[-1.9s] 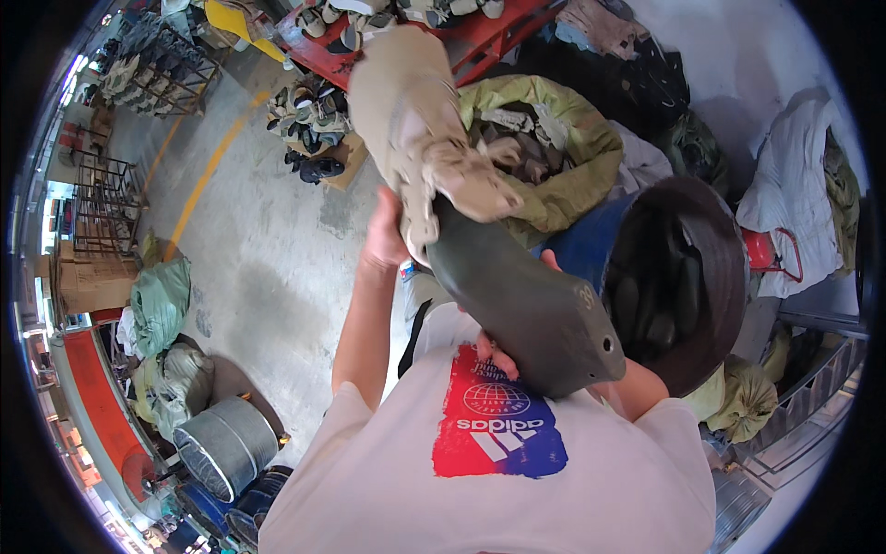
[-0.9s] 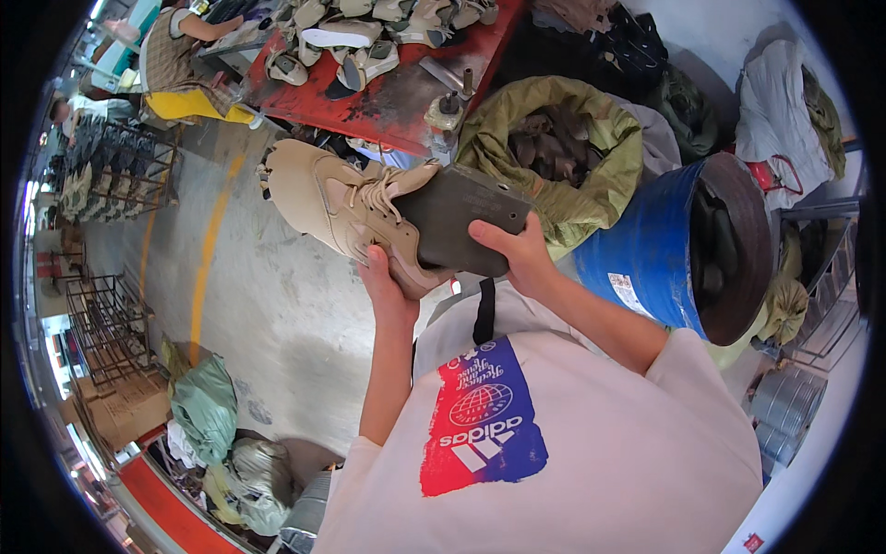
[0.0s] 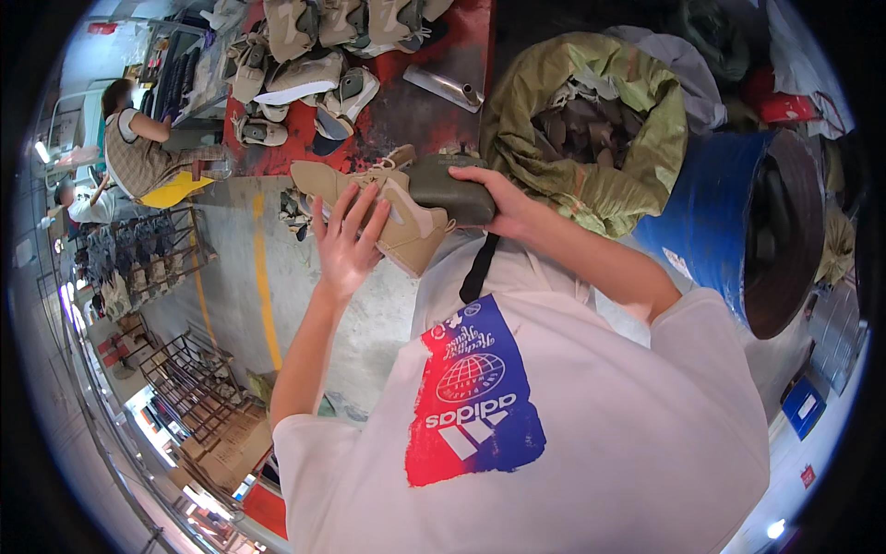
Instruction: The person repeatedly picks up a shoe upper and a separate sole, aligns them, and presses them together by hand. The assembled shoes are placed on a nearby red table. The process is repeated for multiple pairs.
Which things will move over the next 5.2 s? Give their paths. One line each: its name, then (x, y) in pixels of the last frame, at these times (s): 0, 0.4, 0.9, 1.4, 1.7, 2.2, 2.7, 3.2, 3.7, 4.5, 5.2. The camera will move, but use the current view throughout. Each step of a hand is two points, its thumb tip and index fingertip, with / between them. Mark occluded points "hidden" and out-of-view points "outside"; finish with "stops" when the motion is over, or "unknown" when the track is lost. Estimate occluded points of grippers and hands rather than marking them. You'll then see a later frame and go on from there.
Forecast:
beige laced shoe upper: (385, 215) (384, 219) (406, 193) (382, 191) (395, 180) (393, 182) (403, 184) (402, 192) (412, 191) (408, 131) (440, 135)
dark green shoe last: (446, 191) (447, 194) (459, 169) (458, 163) (449, 161) (437, 180) (498, 156) hidden hidden hidden hidden
metal shoehorn: (443, 87) (443, 87) (431, 82) (460, 104) (523, 118) (458, 155) (502, 167) hidden hidden (489, 122) hidden
left hand: (378, 229)/(386, 204) (377, 238)/(380, 202) (403, 219)/(380, 156) (436, 175)/(393, 131) (371, 147)/(363, 139) (365, 156)/(356, 151) (441, 157)/(434, 135) (518, 160)/(497, 140) (536, 163)/(517, 163) (488, 147)/(501, 127) (401, 148)/(398, 146)
right hand: (454, 170)/(435, 181) (454, 169)/(436, 179) (447, 93)/(467, 93) (513, 120)/(512, 114) (617, 124)/(613, 110) (526, 139)/(520, 135) (554, 166)/(546, 149) (516, 189)/(513, 174) (517, 207)/(518, 197) (512, 127)/(515, 125) (453, 99)/(445, 94)

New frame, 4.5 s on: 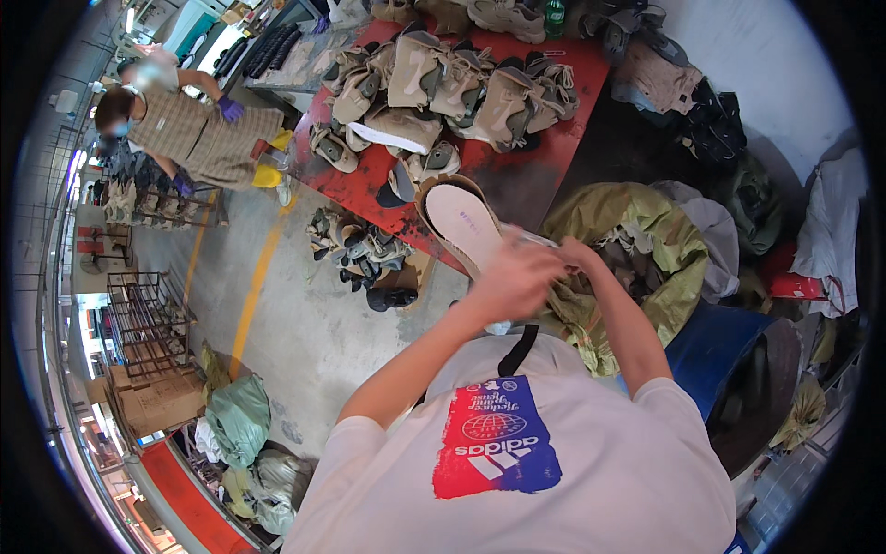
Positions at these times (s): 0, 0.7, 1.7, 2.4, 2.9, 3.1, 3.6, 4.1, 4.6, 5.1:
beige laced shoe upper: (473, 233) (492, 239) (340, 106) (344, 99) (344, 99) (344, 99) (344, 99) (344, 99) hidden hidden
dark green shoe last: hidden hidden (348, 103) (365, 119) hidden hidden hidden hidden hidden hidden
metal shoehorn: (533, 240) hidden (495, 227) stops
beige laced shoe upper: hidden hidden hidden hidden hidden hidden hidden (651, 287) (599, 467) (670, 461)
left hand: (540, 283)/(558, 272) (458, 241)/(456, 238) (316, 79)/(330, 83) (349, 78)/(349, 78) (278, 196)/(275, 207) (310, 318)/(306, 327) (356, 454)/(354, 457) (462, 395)/(455, 384) (566, 456)/(614, 441) (654, 463)/(660, 439)
right hand: (554, 255)/(556, 254) (521, 219)/(516, 211) (531, 206)/(528, 204) (549, 302)/(544, 307) (569, 328)/(563, 335) (580, 300)/(575, 307) (599, 227)/(605, 233) (666, 302)/(667, 307) (641, 480)/(634, 486) (676, 492)/(692, 481)

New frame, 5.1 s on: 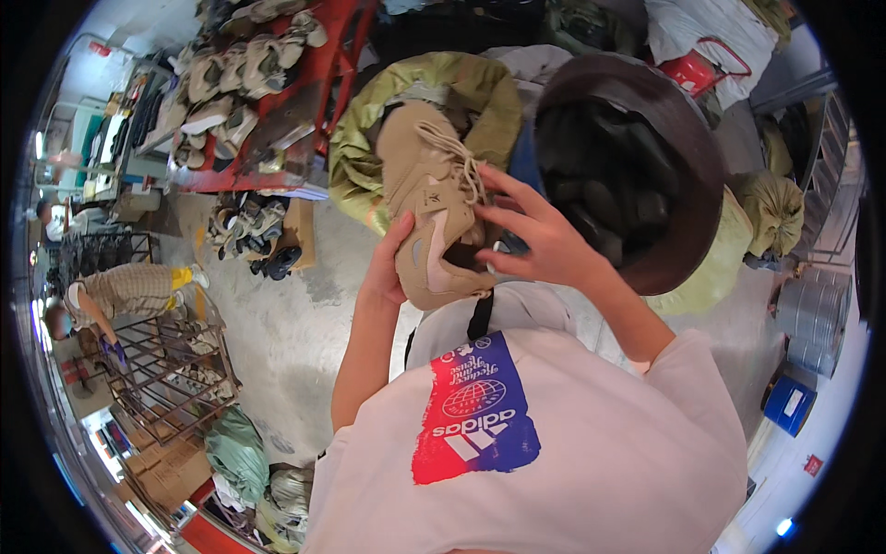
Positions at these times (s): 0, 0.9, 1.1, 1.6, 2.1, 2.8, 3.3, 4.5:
beige laced shoe upper: (432, 205) (434, 241) (428, 260) (419, 278) (409, 276) (379, 234) (398, 260) (409, 269)
dark green shoe last: hidden hidden hidden hidden hidden (605, 186) (625, 195) hidden
left hand: (403, 214)/(436, 203) (441, 264)/(426, 254) (436, 278)/(423, 268) (427, 292)/(413, 284) (416, 295)/(408, 285) (346, 264)/(364, 237) (371, 266)/(385, 255) (384, 278)/(398, 268)
right hand: (494, 253)/(488, 217) (573, 214)/(594, 188) (577, 214)/(592, 192) (591, 245)/(601, 238) (549, 188)/(569, 214) (622, 187)/(607, 196) (598, 194)/(602, 185) (549, 195)/(552, 175)

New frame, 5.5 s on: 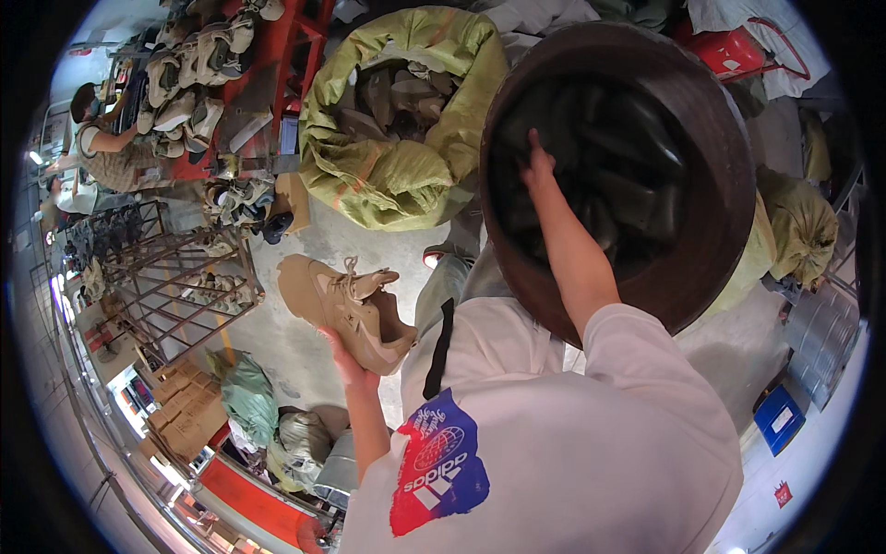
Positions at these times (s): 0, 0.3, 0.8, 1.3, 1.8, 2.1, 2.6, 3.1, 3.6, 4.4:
metal shoehorn: (251, 132) (251, 132) (251, 132) (251, 132) (251, 132) (251, 132) (251, 132) (267, 115) (211, 128) hidden
beige laced shoe upper: (346, 312) (313, 280) (204, 309) (224, 314) (186, 227) (188, 198) (163, 174) (158, 181) (165, 173) (175, 175)
dark green shoe last: hidden (562, 153) (320, 345) (249, 298) (212, 201) (212, 184) (208, 159) (178, 165) (182, 165) hidden
left hand: (317, 326)/(338, 301) (286, 306)/(308, 272) (201, 356)/(214, 292) (219, 341)/(235, 293) (171, 237)/(189, 216) (171, 203)/(191, 192) (161, 166)/(163, 151) (177, 168)/(164, 151) (160, 155)/(161, 148) (210, 158)/(207, 148)
right hand: (535, 127)/(535, 139) (579, 179)/(593, 175) (340, 355)/(352, 301) (243, 298)/(251, 265) (212, 192)/(227, 192) (210, 169)/(221, 180) (230, 143)/(252, 162) (292, 120)/(292, 110) (224, 129)/(238, 112) (282, 172)/(284, 155)

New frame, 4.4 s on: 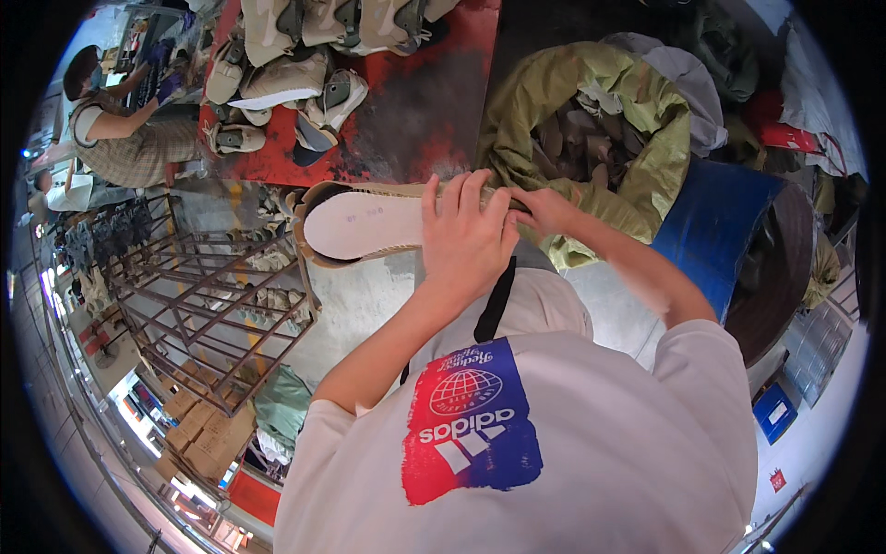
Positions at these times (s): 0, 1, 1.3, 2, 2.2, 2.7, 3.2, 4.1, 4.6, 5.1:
metal shoehorn: hidden hidden hidden hidden hidden (469, 118) (443, 123) stops
beige laced shoe upper: (395, 222) (397, 206) (396, 183) (408, 170) (403, 170) (406, 159) (420, 155) (370, 24) outside outside
left hand: (512, 216)/(500, 196) (555, 223)/(520, 204) (550, 210)/(518, 195) (550, 246)/(524, 230) (531, 241)/(514, 223) (471, 190)/(475, 164) (340, 136)/(339, 112) (314, 49)/(345, 30) (376, 183)/(370, 171) (381, 312)/(384, 317)
right hand: (510, 218)/(505, 195) (499, 229)/(499, 212) (488, 212)/(488, 195) (512, 220)/(511, 205) (545, 208)/(544, 195) (498, 137)/(501, 135) (405, 88)/(393, 84) outside (359, 43)/(353, 16) (554, 192)/(555, 203)

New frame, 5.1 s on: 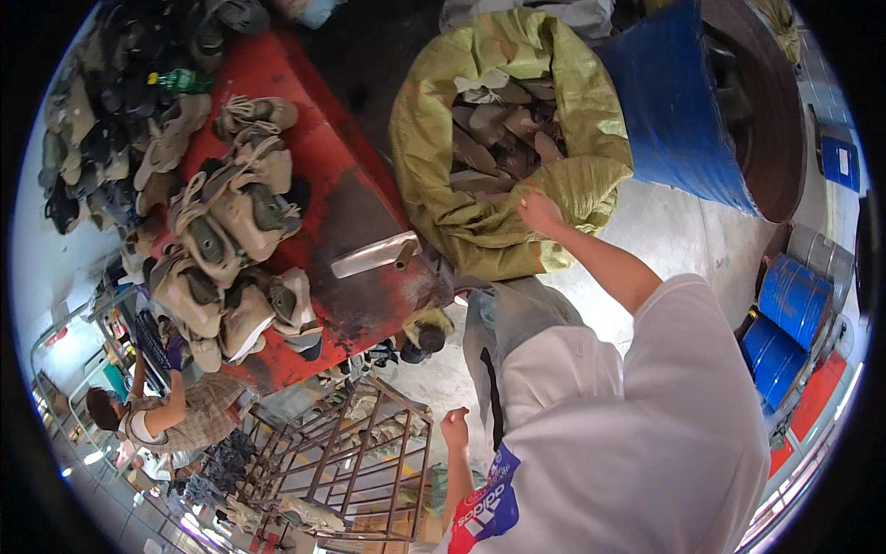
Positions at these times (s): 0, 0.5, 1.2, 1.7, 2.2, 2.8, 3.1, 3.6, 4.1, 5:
beige laced shoe upper: hidden hidden (652, 325) (609, 306) (722, 222) (671, 240) (660, 274) (626, 296) (611, 418) (454, 484)
dark green shoe last: hidden hidden hidden hidden hidden hidden hidden (746, 129) (756, 330) (531, 446)
left hand: (459, 409)/(465, 410) (495, 411)/(500, 411) (626, 349)/(593, 302) (609, 318)/(588, 301) (727, 261)/(702, 248) (685, 280)/(670, 256) (675, 323)/(673, 285) (649, 335)/(640, 297) (636, 448)/(617, 380) (531, 480)/(483, 439)
right hand: (517, 206)/(526, 212) (479, 157)/(487, 155) (694, 287)/(689, 269) (650, 328)/(644, 303) (745, 199)/(742, 186) (710, 113)/(704, 80) (705, 111)/(703, 93) (764, 118)/(753, 121) (767, 297)/(747, 339) (555, 450)/(529, 425)

